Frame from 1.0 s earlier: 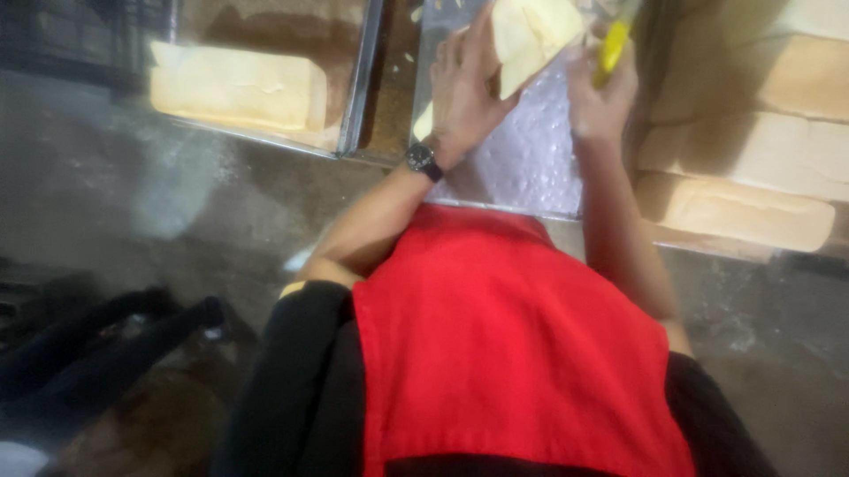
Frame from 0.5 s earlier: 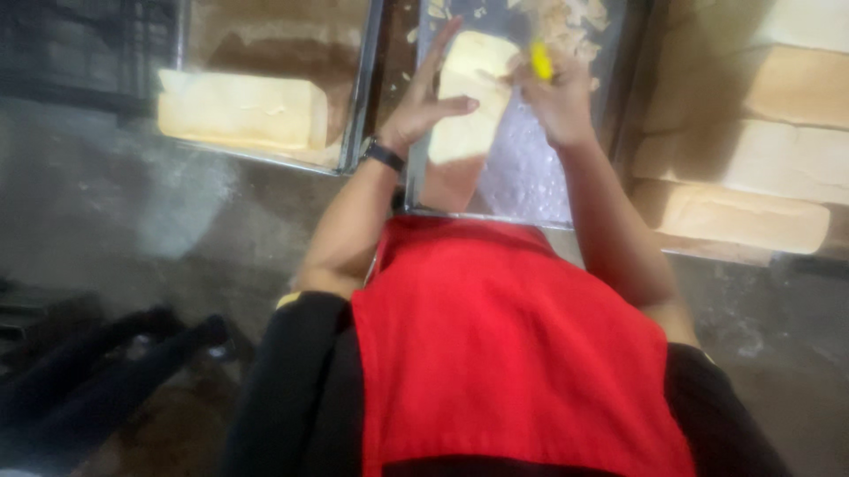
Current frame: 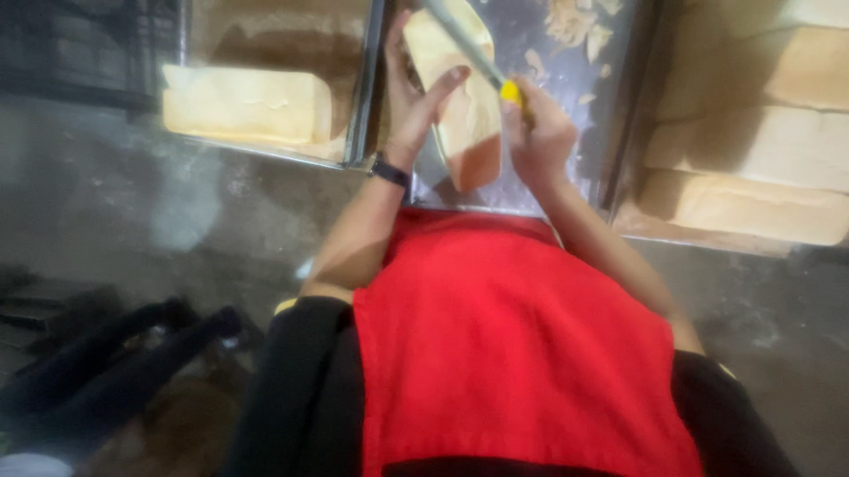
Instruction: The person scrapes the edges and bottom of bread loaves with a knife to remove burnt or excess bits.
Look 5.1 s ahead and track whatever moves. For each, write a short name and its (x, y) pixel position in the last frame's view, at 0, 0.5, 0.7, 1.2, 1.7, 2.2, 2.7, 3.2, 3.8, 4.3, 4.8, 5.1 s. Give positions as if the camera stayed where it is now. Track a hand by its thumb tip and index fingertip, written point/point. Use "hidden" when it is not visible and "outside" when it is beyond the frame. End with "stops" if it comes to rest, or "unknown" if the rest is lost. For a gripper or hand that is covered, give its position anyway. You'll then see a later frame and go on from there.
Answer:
pale bread loaf: (458, 95) (454, 98) (450, 97) (442, 94) (465, 96) (445, 93) (508, 92) (503, 78) (501, 116) (500, 99) (497, 97) (488, 96)
yellow-handled knife: (491, 73) (497, 82) (501, 89) (545, 82) (552, 20) (613, 3) (589, 24) (562, 49) (554, 48) (497, 130) (511, 128) (562, 110)
left hand: (463, 74)/(405, 14) (452, 72)/(394, 22) (442, 68)/(385, 23) (431, 65)/(379, 21) (471, 75)/(411, 18) (395, 51)/(392, 23) (421, 93)/(421, 54) (485, 143)/(481, 27) (485, 155)/(492, 69) (482, 148)/(473, 56) (480, 149)/(470, 60) (470, 141)/(458, 52)
right hand: (515, 102)/(522, 79) (516, 113)/(525, 94) (522, 121)/(532, 104) (549, 112)/(557, 100) (501, 57)/(508, 45) (563, 39)/(576, 22) (582, 123)/(583, 102) (534, 104)/(539, 60) (535, 87)/(546, 46) (546, 153)/(568, 136) (558, 151)/(577, 141) (604, 138)/(622, 137)

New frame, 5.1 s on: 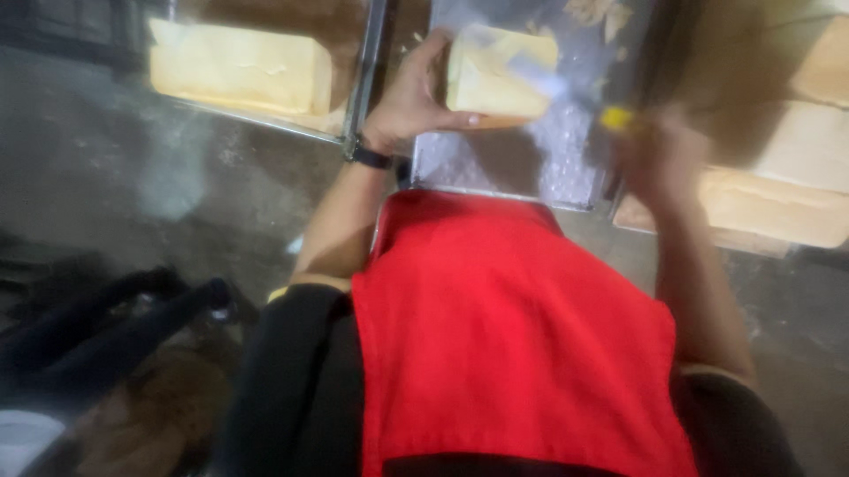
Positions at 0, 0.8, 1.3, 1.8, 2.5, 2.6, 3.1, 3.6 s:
pale bread loaf: (500, 77) (501, 66) (470, 77) (498, 66) (487, 70) (490, 63) (502, 76) (399, 12)
yellow-handled knife: (577, 95) (573, 55) (581, 55) (571, 23) (578, 23) (593, 17) (562, 41) (511, 79)
left hand: (478, 124)/(471, 26) outside (408, 21)/(471, 13) (484, 41)/outside (415, 47)/(458, 26) (430, 49)/(454, 10) (476, 90)/(459, 21) (401, 92)/(420, 60)
right hand: (620, 128)/(638, 128) (539, 118)/(534, 79) (565, 73)/(541, 78) (549, 43)/(546, 24) (542, 40)/(539, 20) (563, 35)/(551, 17) (550, 66)/(539, 38) (522, 114)/(535, 93)

